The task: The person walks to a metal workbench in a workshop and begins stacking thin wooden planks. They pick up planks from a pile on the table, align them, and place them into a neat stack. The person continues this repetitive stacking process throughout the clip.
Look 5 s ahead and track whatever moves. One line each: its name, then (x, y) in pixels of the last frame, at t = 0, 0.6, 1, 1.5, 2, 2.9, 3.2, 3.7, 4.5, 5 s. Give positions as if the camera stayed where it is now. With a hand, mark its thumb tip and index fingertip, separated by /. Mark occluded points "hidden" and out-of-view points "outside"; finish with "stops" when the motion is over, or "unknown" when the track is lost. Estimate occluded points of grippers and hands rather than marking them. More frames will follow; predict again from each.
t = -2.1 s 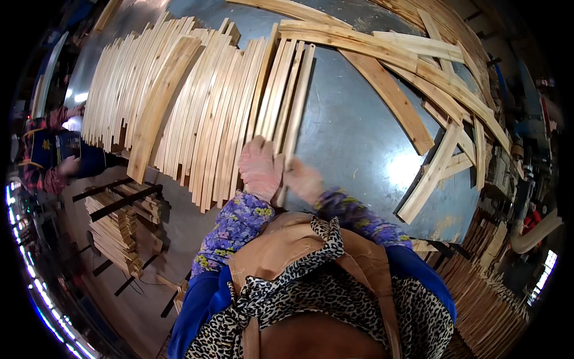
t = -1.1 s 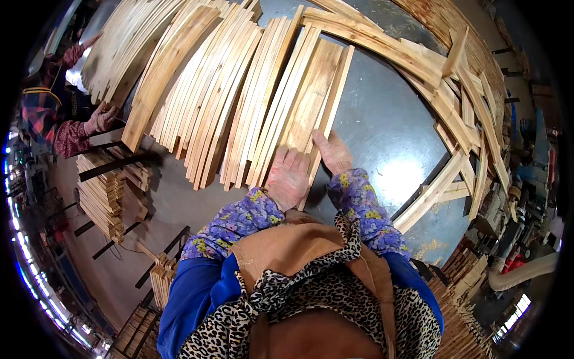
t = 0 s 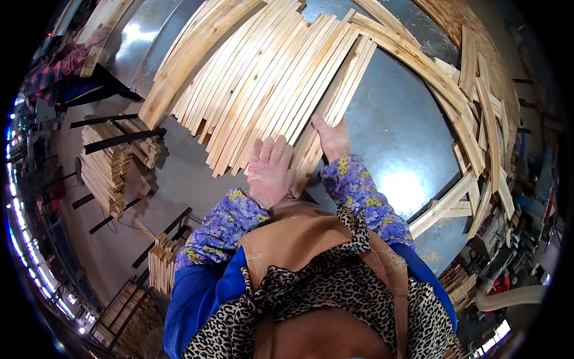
brownish wooden plank: (341, 103) (362, 108) (326, 114) (326, 93) (326, 93) (326, 93) hidden hidden hidden hidden
pale wooden plank: (321, 99) (332, 97) (313, 97) (382, 68) (243, 31) (194, 47) stops
knotty tan wooden plank: (387, 22) (387, 22) (387, 22) (387, 22) (387, 22) (387, 22) outside outside hidden (365, 69)
pale wooden plank: hidden hidden outside outside outside outside outside outside (490, 53) (459, 87)
knotty wooden plank: hidden (418, 58) (418, 58) (418, 58) (406, 50) (411, 48) stops
narrow wooden strip: hidden hidden hidden hidden hidden (486, 20) (479, 46) stops
left hand: (291, 172)/(290, 149) (305, 157)/(301, 138) (265, 165)/(267, 150) (347, 158)/(355, 150) (219, 59)/(205, 21) outside outside outside outside (364, 63)/(344, 53)
right hand: (314, 118)/(332, 113) (340, 125)/(344, 118) (326, 119)/(337, 110) (356, 97)/(350, 91) (406, 80)/(415, 55) (467, 15)/(482, 20) outside outside (483, 100)/(475, 88) (426, 170)/(409, 135)

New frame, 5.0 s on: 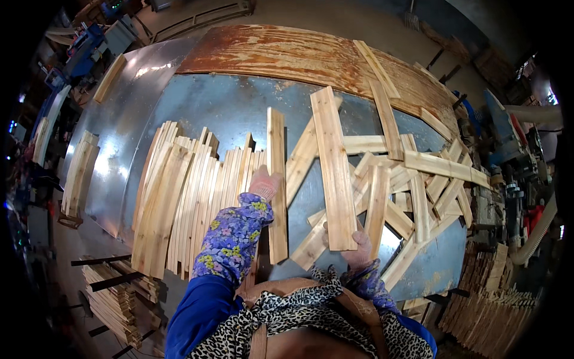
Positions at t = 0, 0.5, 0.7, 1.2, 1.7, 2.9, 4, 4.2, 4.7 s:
knotty tan wooden plank: (277, 184) (290, 208) (284, 215) (271, 196) (242, 204) hidden hidden hidden hidden
pale wooden plank: (334, 166) (370, 81) (379, 83) stops
knotty wooden plank: (303, 153) (303, 153) (303, 153) (318, 182) (332, 199) (252, 209) hidden hidden hidden
tan wooden plank: (377, 206) (377, 206) (377, 206) (377, 206) (377, 206) (377, 206) (295, 214) (270, 215) (220, 222)
curved wooden plank: hidden hidden hidden hidden hidden (377, 161) (352, 189) (333, 171) (270, 237)
left hand: (281, 172)/(266, 169) (285, 196)/(278, 197) (282, 205)/(272, 208) (266, 214)/(259, 211) (232, 218)/(231, 203) (246, 254)/(239, 239) (284, 243)/(277, 237) (271, 250)/(267, 241) (224, 276)/(219, 265)
right hand: (357, 233)/(337, 211) (371, 147)/(378, 137) (308, 176)/(318, 171) (328, 204)/(321, 199) (334, 237)/(334, 220) (249, 254)/(248, 239) (357, 190)/(353, 178) (350, 179)/(354, 176) (275, 213)/(269, 214)

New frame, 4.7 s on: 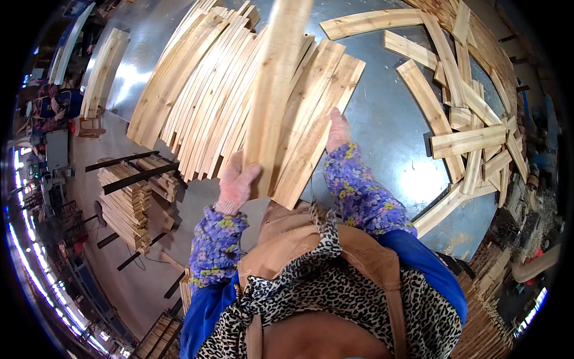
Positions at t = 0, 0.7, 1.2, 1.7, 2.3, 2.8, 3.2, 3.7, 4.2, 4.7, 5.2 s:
tan wooden plank: (274, 90) (185, 91) (226, 97) (167, 69) (167, 81) hidden hidden hidden hidden hidden hidden
curved wooden plank: (321, 130) (293, 116) (295, 109) (299, 119) (308, 116) (333, 132) (353, 100) (342, 113) (347, 115) (303, 81) hidden
wide pale wooden plank: hidden hidden hidden hidden (297, 112) (302, 79) (252, 104) (205, 74) (198, 79) stops
curved knotty wooden plank: (372, 22) (372, 22) (372, 22) (372, 22) (372, 22) (372, 22) (372, 22) (372, 22) (372, 22) (372, 22) (393, 11)
left hand: (258, 167)/(253, 153) (205, 147)/(203, 134) (235, 116)/(254, 70) (178, 93)/(154, 76) (251, 97)/(259, 80) (311, 78)/(334, 71) (222, 95)/(230, 69) (199, 95)/(180, 73) (284, 155)/(292, 134) (312, 98)/(312, 75) (350, 31)/(345, 14)
right hand: (331, 105)/(321, 107) (301, 92)/(312, 81) (265, 113)/(266, 87) (282, 117)/(301, 110) (289, 107)/(301, 103) (332, 84)/(311, 83) (366, 85)/(351, 90) (349, 101)/(349, 106) (351, 104)/(353, 102) (370, 90)/(382, 76) (444, 97)/(443, 96)

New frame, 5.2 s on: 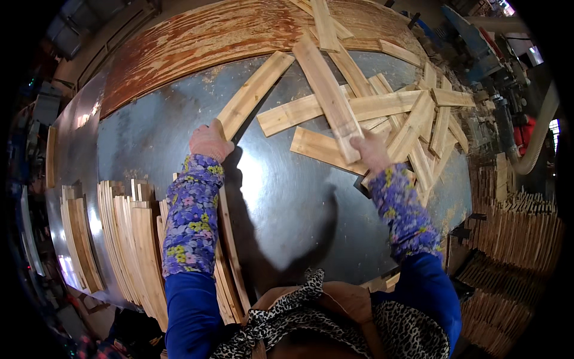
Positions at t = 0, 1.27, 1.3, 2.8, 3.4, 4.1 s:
curved knotty wooden plank: (251, 92) (226, 250) (226, 250) (239, 267) hidden hidden
pale wooden plank: (327, 97) (342, 41) (342, 41) (342, 41) hidden hidden
wide wooden plank: (408, 130) (402, 132) (403, 133) (330, 182) (340, 192) (249, 233)
left hand: (230, 143)/(216, 126) (246, 303)/(221, 297) (243, 304)/(216, 297) (350, 225)/(335, 209) (264, 275)/(244, 266) (263, 283)/(250, 274)
right hand: (351, 138)/(350, 130) (369, 159)/(397, 152) (369, 162)/(397, 156) (335, 162)/(325, 159) (355, 204)/(340, 214) (409, 175)/(416, 157)

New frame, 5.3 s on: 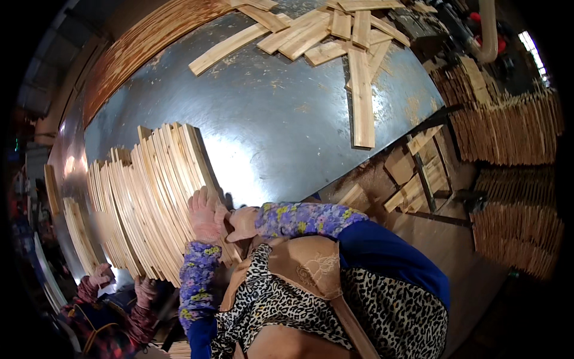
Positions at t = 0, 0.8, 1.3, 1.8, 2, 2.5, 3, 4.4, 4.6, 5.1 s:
large bundle of wooden slats: (157, 202) (157, 202) (157, 202) (157, 202) (157, 202) (157, 202) (157, 202) (182, 217) (199, 199) (199, 191)
long curved wooden plank: (361, 97) (312, 121) (207, 174) (205, 173) (205, 173) hidden hidden hidden hidden hidden
pale knotty wooden plank: (377, 61) (377, 61) (382, 58) (368, 118) (340, 127) (249, 158) (140, 219) hidden hidden hidden
left hand: (224, 207)/(214, 194) (298, 146)/(291, 147) (219, 221)/(195, 212) (231, 217)/(204, 207) (233, 218)/(206, 207) (241, 222)/(214, 210) (173, 235)/(160, 235) (166, 266)/(167, 266) (202, 269)/(204, 266) (152, 230)/(156, 222)
right hand: (234, 241)/(237, 221) (318, 144)/(315, 150) (359, 80)/(375, 78) (376, 130)/(364, 130) (336, 138)/(334, 133) (273, 160)/(271, 160) (232, 176)/(237, 163) (214, 172)/(221, 159) (230, 142)/(242, 138) (223, 114)/(223, 116)

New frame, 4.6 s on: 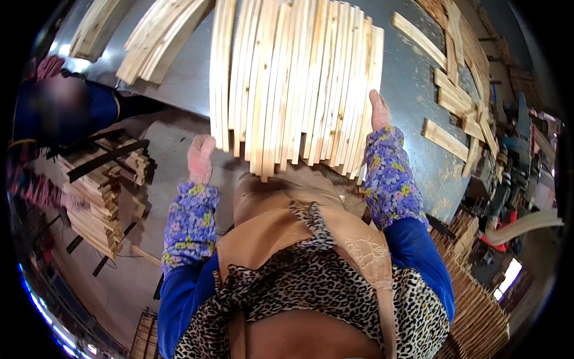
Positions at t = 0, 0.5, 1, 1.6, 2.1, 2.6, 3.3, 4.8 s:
large bundle of wooden slats: (296, 85) (298, 80) (316, 64) outside (276, 76) (275, 70) (269, 46) (298, 53)
left hand: (210, 139)/(210, 137) (203, 52)/(210, 50) (239, 35)/(243, 35) outside (197, 99)/(199, 79) (194, 86)/(203, 73) (284, 110)/(269, 78) (264, 97)/(246, 66)
right hand: (373, 90)/(368, 93) (383, 67)/(373, 64) (396, 58)/(373, 54) (477, 47)/(456, 19) (348, 124)/(344, 124) (323, 131)/(333, 134) (330, 4)/(336, 0) (361, 19)/(371, 12)

